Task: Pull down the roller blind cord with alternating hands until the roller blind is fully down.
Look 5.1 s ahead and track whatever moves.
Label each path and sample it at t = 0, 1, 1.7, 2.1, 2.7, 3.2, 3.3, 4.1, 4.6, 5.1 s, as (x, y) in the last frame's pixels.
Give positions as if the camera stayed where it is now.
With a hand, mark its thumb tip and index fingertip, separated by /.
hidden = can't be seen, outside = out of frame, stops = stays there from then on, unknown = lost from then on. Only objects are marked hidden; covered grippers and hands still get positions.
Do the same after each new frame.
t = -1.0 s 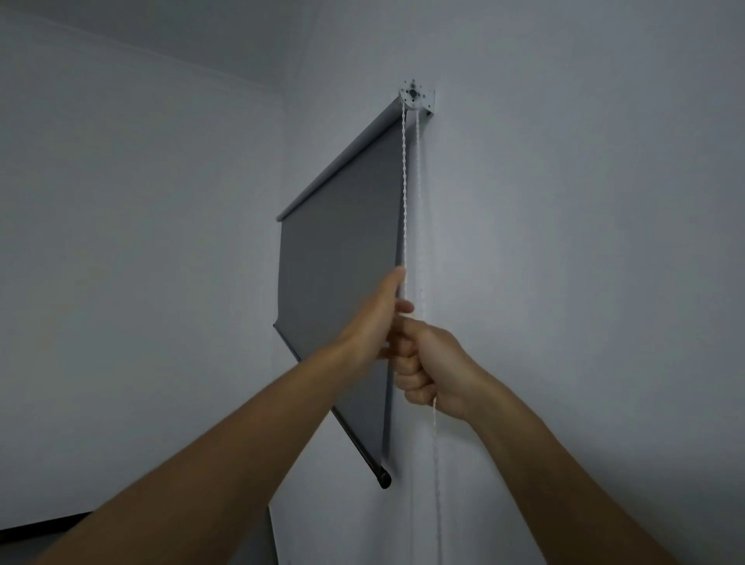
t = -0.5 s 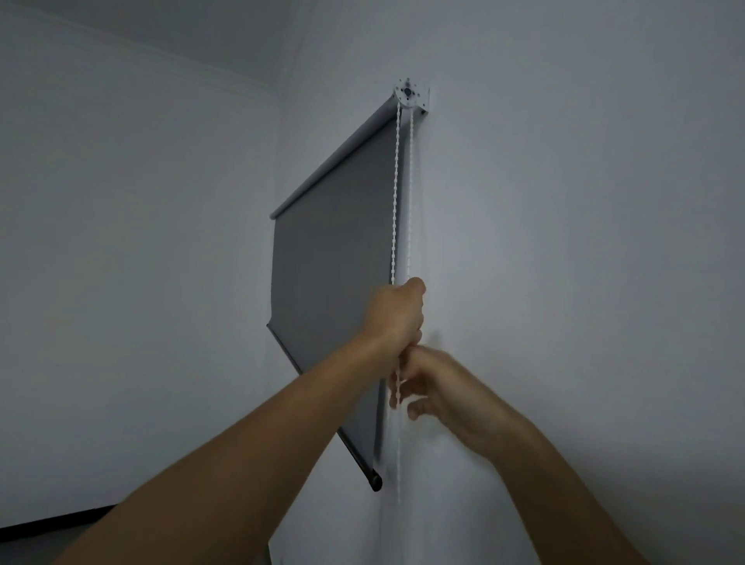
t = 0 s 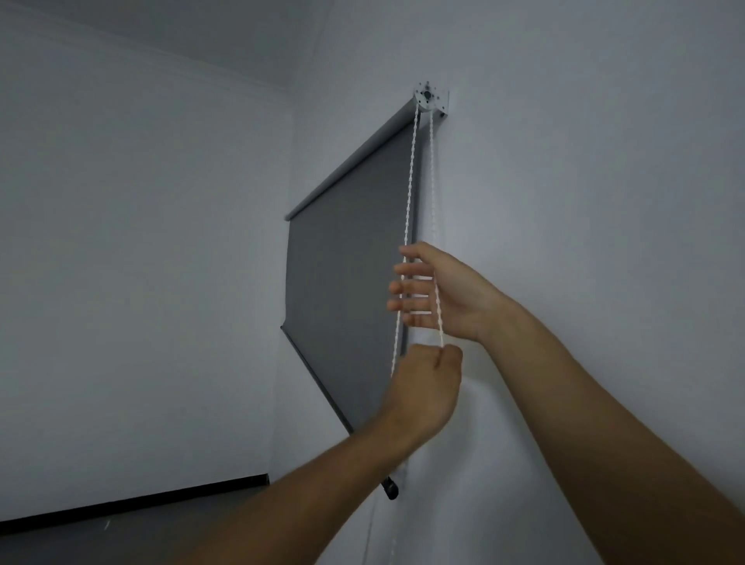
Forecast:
white beaded blind cord: (438, 315) (439, 321) (420, 304) (440, 297) (437, 307) (430, 305) (427, 307) (446, 296) (432, 305) (431, 298)
gray roller blind: (348, 280) (357, 280) (354, 280) (350, 285) (354, 288) (353, 288) (353, 290) (349, 295) stops
left hand: (449, 345)/(447, 380) (461, 273)/(458, 294) (428, 301)/(440, 326) (449, 356)/(443, 398) (409, 294)/(439, 349) (437, 260)/(431, 285) (434, 261)/(431, 285) (419, 337)/(450, 386) (431, 260)/(452, 292) (435, 267)/(450, 307)
right hand: (394, 253)/(396, 275) (419, 354)/(441, 375) (436, 299)/(415, 313) (431, 238)/(434, 269) (435, 293)/(436, 342) (435, 353)/(427, 392) (444, 343)/(413, 369) (442, 251)/(456, 283) (431, 312)/(430, 362) (454, 307)/(418, 322)

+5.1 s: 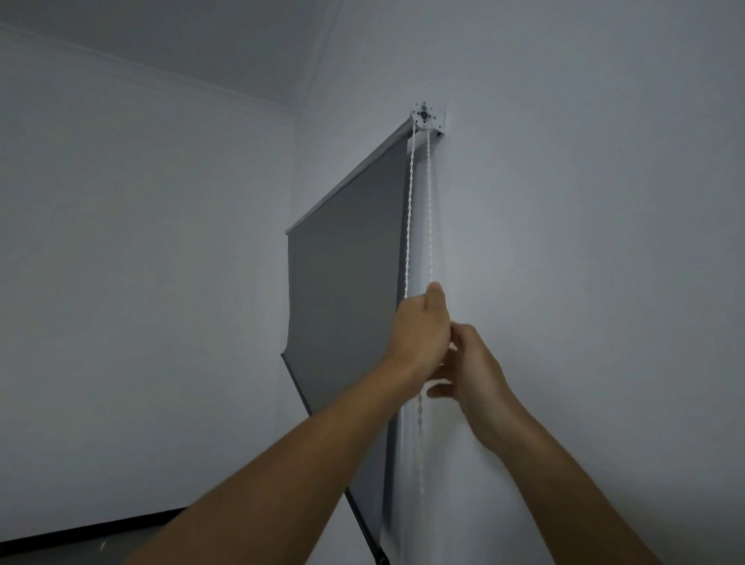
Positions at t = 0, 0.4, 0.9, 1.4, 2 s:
white beaded blind cord: (430, 315) (422, 313) (429, 325) (428, 339) (434, 339)
gray roller blind: (347, 312) (343, 312) (343, 312) (341, 311) (328, 308)
left hand: (432, 284)/(447, 325) (422, 319)/(431, 365) (431, 375)/(438, 419) (436, 411)/(445, 448) (424, 443)/(407, 427)
right hand: (451, 325)/(416, 340) (435, 258)/(412, 279) (428, 307)/(421, 338) (428, 339)/(420, 372) (429, 384)/(436, 379)

